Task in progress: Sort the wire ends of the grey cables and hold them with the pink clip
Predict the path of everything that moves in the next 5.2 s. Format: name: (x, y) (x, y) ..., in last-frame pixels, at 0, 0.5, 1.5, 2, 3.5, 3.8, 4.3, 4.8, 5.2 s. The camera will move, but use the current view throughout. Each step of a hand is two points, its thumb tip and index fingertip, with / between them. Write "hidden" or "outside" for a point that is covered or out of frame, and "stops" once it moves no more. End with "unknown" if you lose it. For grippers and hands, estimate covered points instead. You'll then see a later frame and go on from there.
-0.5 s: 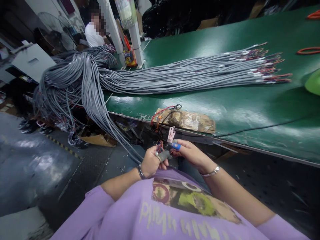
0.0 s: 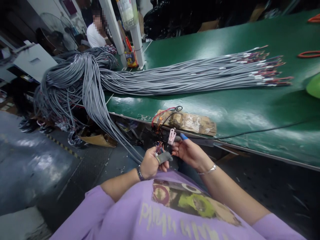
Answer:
grey cable with coloured wire ends: (160, 151) (162, 147) (164, 154) (166, 154) (171, 154) (169, 157) (167, 157) (168, 155) (167, 152)
left hand: (171, 151)/(166, 155) (175, 146)/(170, 150) (169, 153)/(164, 153) (169, 152)/(165, 157) (173, 158)/(175, 159) (170, 164)/(172, 162) (171, 162)/(171, 156) (176, 158)/(169, 162) (174, 153)/(167, 158)
right hand: (175, 136)/(174, 143) (175, 130)/(166, 137) (176, 131)/(169, 137) (173, 127)/(170, 133) (177, 157)/(176, 151) (169, 162)/(171, 161) (167, 156)/(171, 156) (170, 150)/(175, 154) (173, 146)/(172, 151)

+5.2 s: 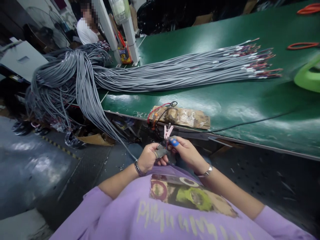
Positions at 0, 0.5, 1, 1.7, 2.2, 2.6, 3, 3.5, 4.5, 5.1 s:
left hand: (169, 149)/(164, 154) (164, 146)/(160, 150) (165, 146)/(160, 150) (170, 150)/(162, 153) (167, 148)/(160, 151) (165, 146)/(159, 150) (163, 145)/(158, 149) (165, 148)/(159, 151) (165, 150)/(163, 149) (167, 146)/(162, 150)
right hand: (168, 141)/(168, 147) (165, 146)/(167, 148) (164, 148)/(169, 150) (163, 148)/(167, 149) (162, 145)/(167, 148) (163, 145)/(167, 149) (162, 145)/(167, 149) (174, 127)/(169, 137) (169, 124)/(164, 129) (169, 126)/(165, 133)

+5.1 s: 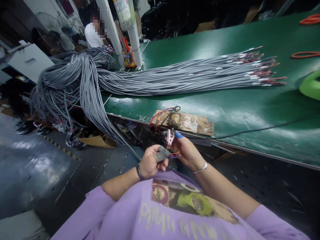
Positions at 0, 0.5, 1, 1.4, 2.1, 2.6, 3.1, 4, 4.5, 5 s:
right hand: (173, 131)/(168, 137) (171, 127)/(166, 134) (178, 128)/(166, 137) (173, 130)/(166, 136) (176, 127)/(166, 135) (174, 133)/(170, 140) (171, 129)/(167, 135) (176, 131)/(169, 138) (172, 130)/(166, 135) (172, 148)/(168, 151)

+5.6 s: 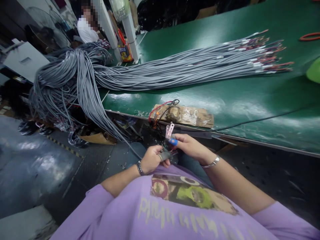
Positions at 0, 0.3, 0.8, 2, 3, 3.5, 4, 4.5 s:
grey cable with coloured wire ends: (166, 153) (164, 149) (161, 148) (161, 147) (161, 148) (160, 149) (160, 151) (159, 148)
left hand: (174, 151)/(167, 156) (171, 146)/(165, 150) (165, 146)/(162, 150) (164, 146)/(161, 149) (164, 146)/(161, 150) (165, 147)/(161, 151) (168, 151)/(164, 154) (164, 146)/(161, 151)
right hand: (169, 143)/(170, 147) (168, 145)/(169, 147) (161, 144)/(165, 147) unknown

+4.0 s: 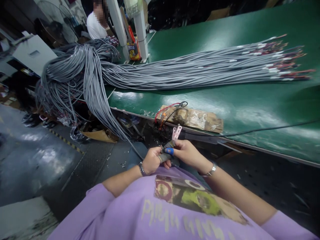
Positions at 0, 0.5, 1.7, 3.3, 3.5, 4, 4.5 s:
grey cable with coloured wire ends: (164, 153) (163, 149) (171, 145) (169, 147) stops
left hand: (173, 153)/(167, 156) (169, 148)/(165, 152) (177, 143)/(172, 147) (177, 144)/(170, 148) (177, 145)/(171, 150) (172, 148)/(168, 151) (177, 144)/(170, 149)
right hand: (163, 150)/(169, 152) (166, 144)/(168, 150) (180, 127)/(174, 137) (178, 124)/(170, 132) (178, 124)/(171, 131) (177, 127)/(172, 131) (176, 123)/(172, 130)

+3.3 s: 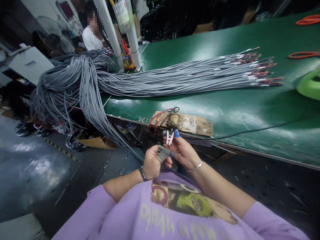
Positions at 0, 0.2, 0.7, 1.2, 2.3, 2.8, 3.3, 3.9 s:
grey cable with coloured wire ends: (164, 152) (164, 152) (163, 154) (164, 153) (163, 151) (163, 152) (162, 154) (163, 160)
left hand: (171, 149)/(166, 153) (171, 150)/(166, 155) (167, 153)/(164, 156) (171, 149)/(166, 153) (168, 148)/(165, 153) (170, 149)/(166, 154) (167, 150)/(163, 156) (177, 165)/(169, 166)
right hand: (171, 129)/(165, 137) (172, 129)/(165, 136) (171, 132)/(166, 136) (170, 128)/(166, 135) (174, 133)/(166, 138) (169, 132)/(166, 136) (177, 131)/(167, 136) (161, 159)/(165, 160)

